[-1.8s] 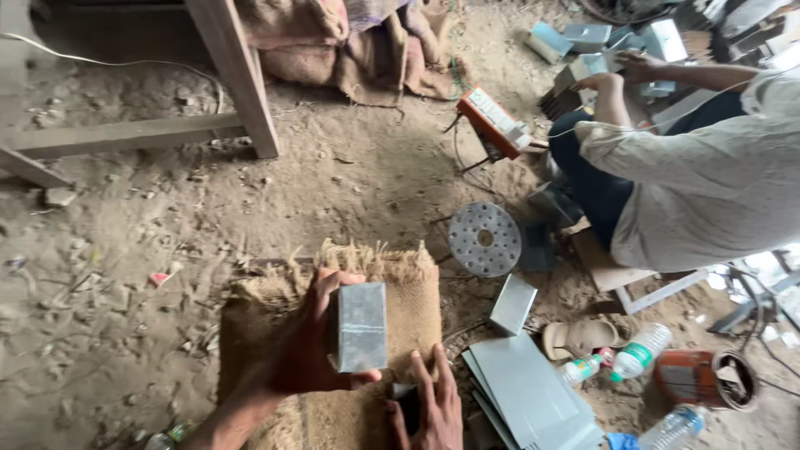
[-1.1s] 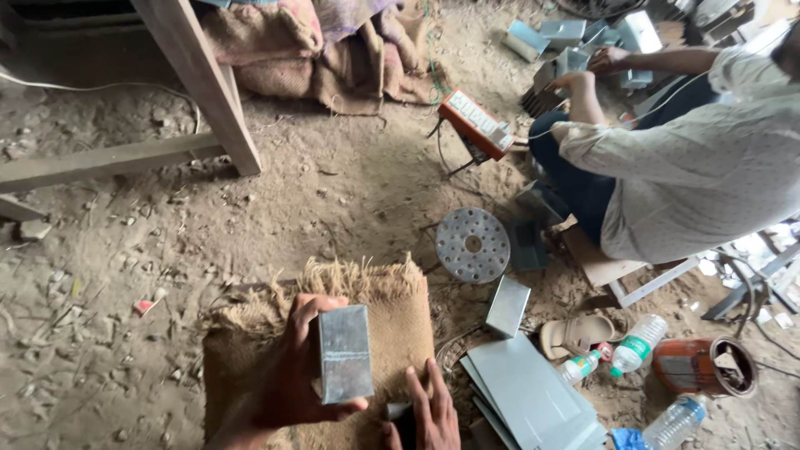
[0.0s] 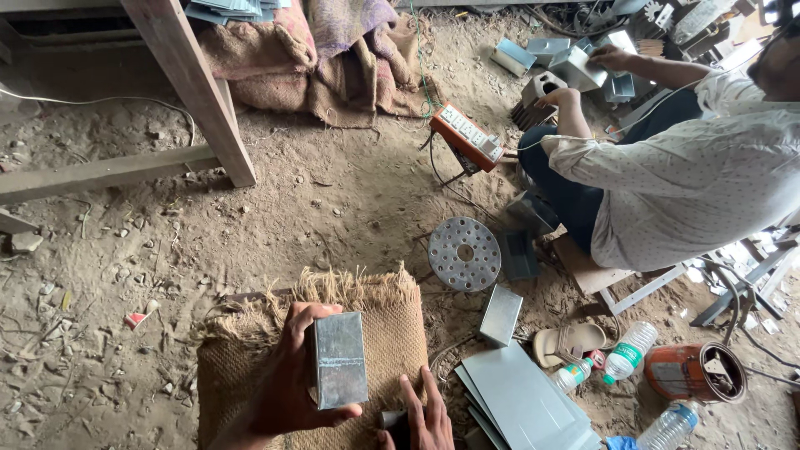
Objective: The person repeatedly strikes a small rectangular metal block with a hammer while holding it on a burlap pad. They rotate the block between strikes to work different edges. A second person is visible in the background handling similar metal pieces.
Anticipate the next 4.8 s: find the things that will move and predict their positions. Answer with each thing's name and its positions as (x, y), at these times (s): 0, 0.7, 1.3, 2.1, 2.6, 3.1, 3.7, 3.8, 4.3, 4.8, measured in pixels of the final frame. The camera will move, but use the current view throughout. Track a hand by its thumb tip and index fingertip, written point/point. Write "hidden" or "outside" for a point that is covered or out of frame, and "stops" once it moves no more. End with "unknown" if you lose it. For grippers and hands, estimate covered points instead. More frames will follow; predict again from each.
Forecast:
right hand: (382, 427)/(407, 378) (382, 432)/(406, 379) (382, 429)/(407, 381) (382, 429)/(408, 377) (382, 429)/(408, 377) (383, 430)/(408, 378) (385, 428)/(409, 376) (385, 429)/(409, 377) (407, 449)/(438, 386) (402, 423)/(408, 391)

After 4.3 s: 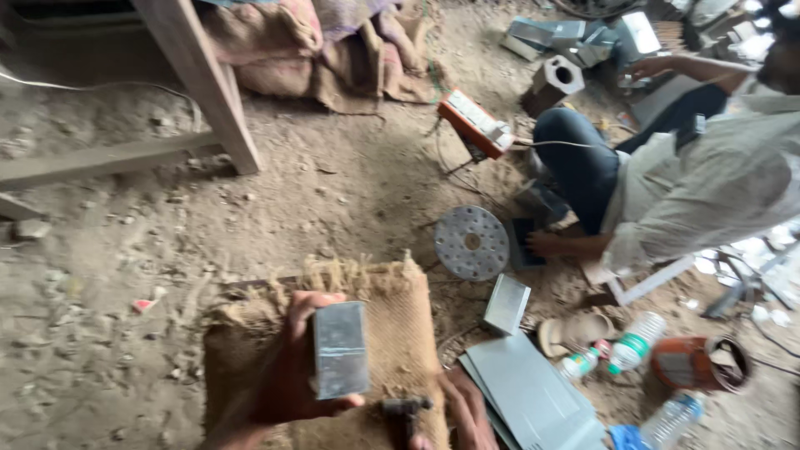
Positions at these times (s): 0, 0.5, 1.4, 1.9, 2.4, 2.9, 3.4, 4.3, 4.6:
left hand: (361, 402)/(338, 309) (351, 402)/(321, 304) (357, 398)/(335, 312) (359, 399)/(331, 306) (361, 403)/(328, 302) (360, 399)/(334, 306) (373, 392)/(341, 296) (376, 397)/(342, 295) (375, 403)/(352, 308)
right hand: (403, 439)/(434, 377) (398, 414)/(405, 382) (391, 415)/(384, 384) (377, 413)/(376, 372) (359, 423)/(380, 370) (391, 428)/(386, 408) (384, 423)/(385, 403) (392, 421)/(393, 403) (390, 437)/(396, 407)

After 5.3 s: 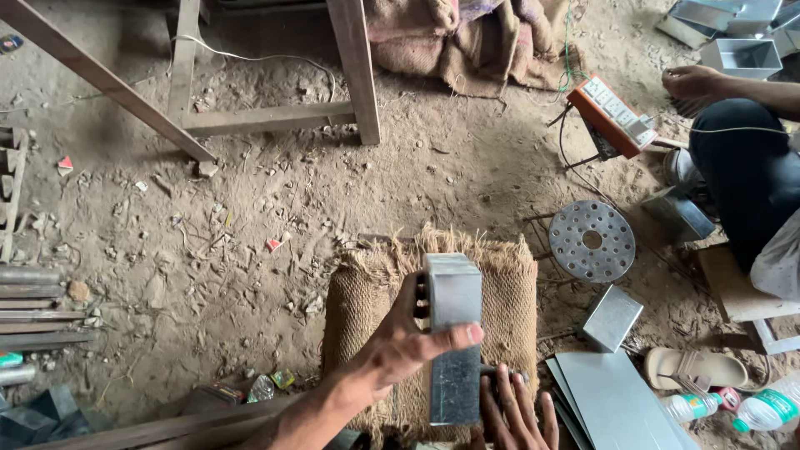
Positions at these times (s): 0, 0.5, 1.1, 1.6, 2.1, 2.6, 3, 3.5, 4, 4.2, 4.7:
small rectangular sheet-metal box: (454, 337) (431, 303) (431, 325) (406, 304) (436, 326) (432, 330) (435, 330) (423, 323) (399, 293) (434, 295) (435, 292)
ball-peen hammer: (499, 384) (499, 384) (499, 384) (516, 391) (560, 402) (550, 360) (536, 349) (589, 362) (638, 380) (557, 377) (503, 357)
left hand: (471, 345)/(444, 269) (429, 276)/(433, 287) (443, 316)/(370, 258) (402, 338)/(448, 303) (462, 349)/(447, 312) (477, 350)/(455, 304) (478, 351)/(460, 298) (439, 345)/(436, 299) (423, 340)/(409, 336) (440, 330)/(428, 324) (455, 325)/(430, 325)
right hand: (479, 420)/(488, 378) (508, 445)/(529, 401) (480, 410)/(502, 396) (501, 414)/(509, 407) (528, 427)/(529, 424) (546, 433)/(565, 379) (546, 436)/(555, 373) (497, 420)/(510, 382) (526, 436)/(551, 388) (554, 433)/(569, 379) (523, 401)/(525, 349)

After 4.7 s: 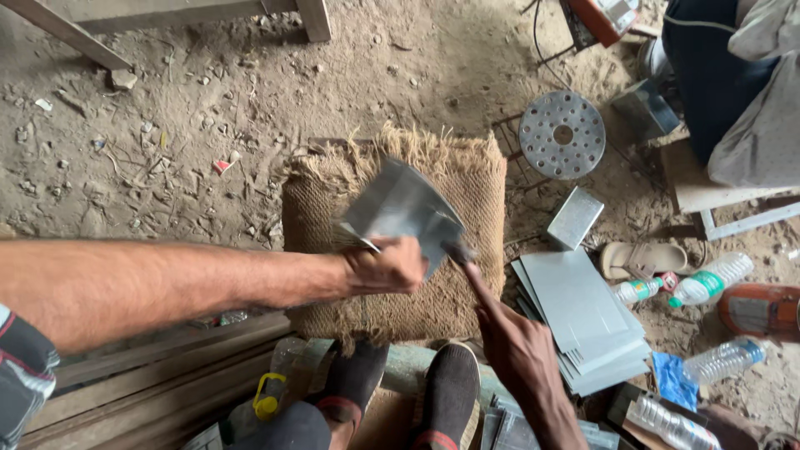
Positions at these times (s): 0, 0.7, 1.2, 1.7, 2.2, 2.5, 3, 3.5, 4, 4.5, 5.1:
small rectangular sheet-metal box: (401, 219) (402, 223) (396, 244) (396, 249) (404, 263) (402, 257) (402, 260) (398, 273) (397, 274) (403, 249) (400, 258)
ball-peen hammer: (472, 276) (623, 307) (562, 279) (494, 304) (561, 318) (668, 367) (636, 336) (551, 319) (569, 322) (587, 305) (587, 282)
left hand: (423, 252)/(397, 253) (407, 253)/(401, 216) (416, 252)/(408, 260) (428, 290)/(397, 286) (415, 278)/(413, 256) (425, 283)/(405, 254) (422, 281)/(401, 255) (439, 291)/(434, 241) (426, 321)/(421, 229) (395, 259)/(408, 215) (416, 287)/(403, 246)
right hand: (489, 318)/(493, 270) (587, 332)/(630, 301) (551, 317)/(578, 273) (515, 344)/(508, 309) (550, 352)/(572, 316) (617, 346)/(658, 315) (588, 341)/(639, 307) (538, 351)/(571, 317) (555, 356)/(589, 319) (565, 342)/(604, 306) (563, 328)/(605, 287)

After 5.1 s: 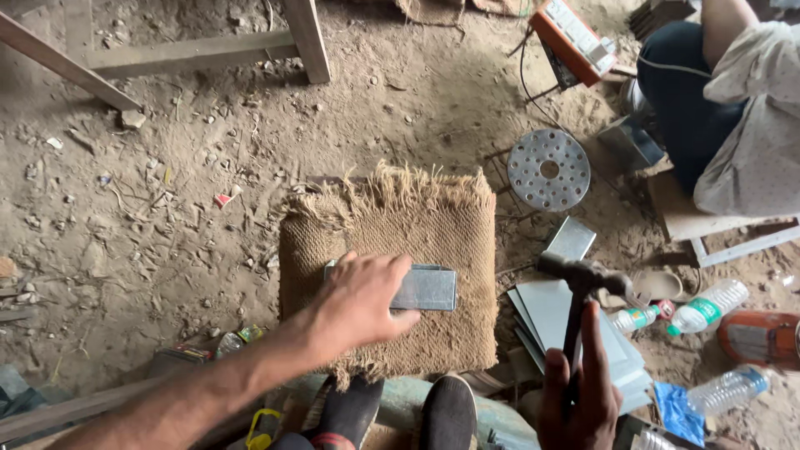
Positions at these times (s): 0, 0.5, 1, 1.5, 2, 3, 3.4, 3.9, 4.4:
small rectangular sheet-metal box: (394, 286) (397, 220) (393, 236) (405, 229) (429, 252) (427, 251) (428, 248) (444, 259) (400, 244)
ball-peen hammer: (576, 307) (560, 323) (523, 327) (523, 329) (492, 313) (726, 394) (568, 330) (546, 340) (547, 312)
left hand: (410, 315)/(396, 274) (398, 229)/(395, 218) (422, 266)/(416, 272) (407, 248)/(414, 207) (432, 223)/(429, 185) (426, 223)/(425, 193) (432, 223)/(420, 193) (467, 281)/(440, 182) (418, 286)/(433, 198)
right hand: (555, 354)/(594, 311) (541, 368)/(579, 327) (512, 369)/(536, 330) (509, 359)/(507, 352) (494, 343)/(493, 339) (541, 342)/(540, 330) (552, 357)/(564, 345) (534, 369)/(522, 367) (538, 340)/(533, 338)

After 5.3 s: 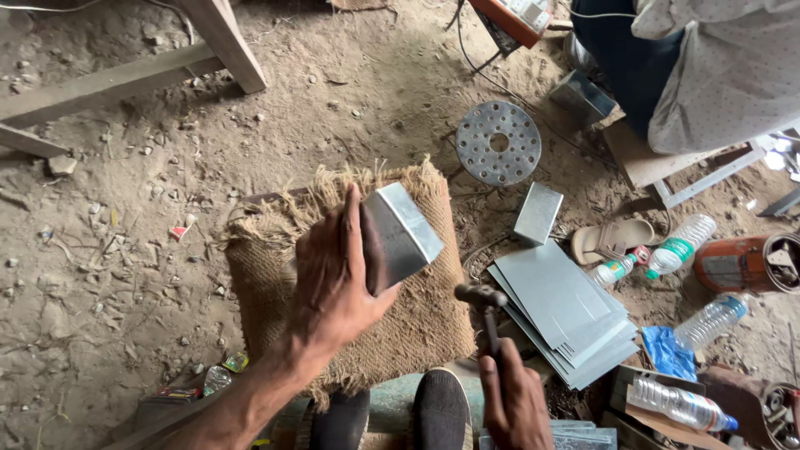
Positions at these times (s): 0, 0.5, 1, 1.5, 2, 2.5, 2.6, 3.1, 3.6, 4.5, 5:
small rectangular sheet-metal box: (390, 240) (390, 232) (383, 237) (384, 229) (365, 278) (366, 279) (366, 283) (372, 275) (365, 274) (342, 281) (372, 327)
ball-peen hammer: (488, 323) (559, 332) (518, 295) (501, 314) (530, 290) (438, 244) (475, 243) (494, 258) (449, 220) (552, 272) (721, 245)
left hand: (403, 286)/(348, 192) (413, 268)/(361, 208) (412, 266)/(369, 211) (425, 282)/(366, 198) (370, 280)/(375, 242) (370, 280)/(379, 242) (373, 279)/(382, 236) (372, 275)/(382, 236) (375, 278)/(383, 229) (361, 264)/(393, 305) (360, 331)/(352, 326)
right hand: (490, 357)/(486, 366) (543, 351)/(547, 342) (516, 339)/(517, 337) (498, 349)/(489, 345) (529, 325)/(527, 332) (452, 288)/(464, 299) (477, 293)/(476, 297) (500, 297)/(509, 304) (474, 283)/(489, 284) (554, 312)/(534, 327) (745, 262)/(726, 284)

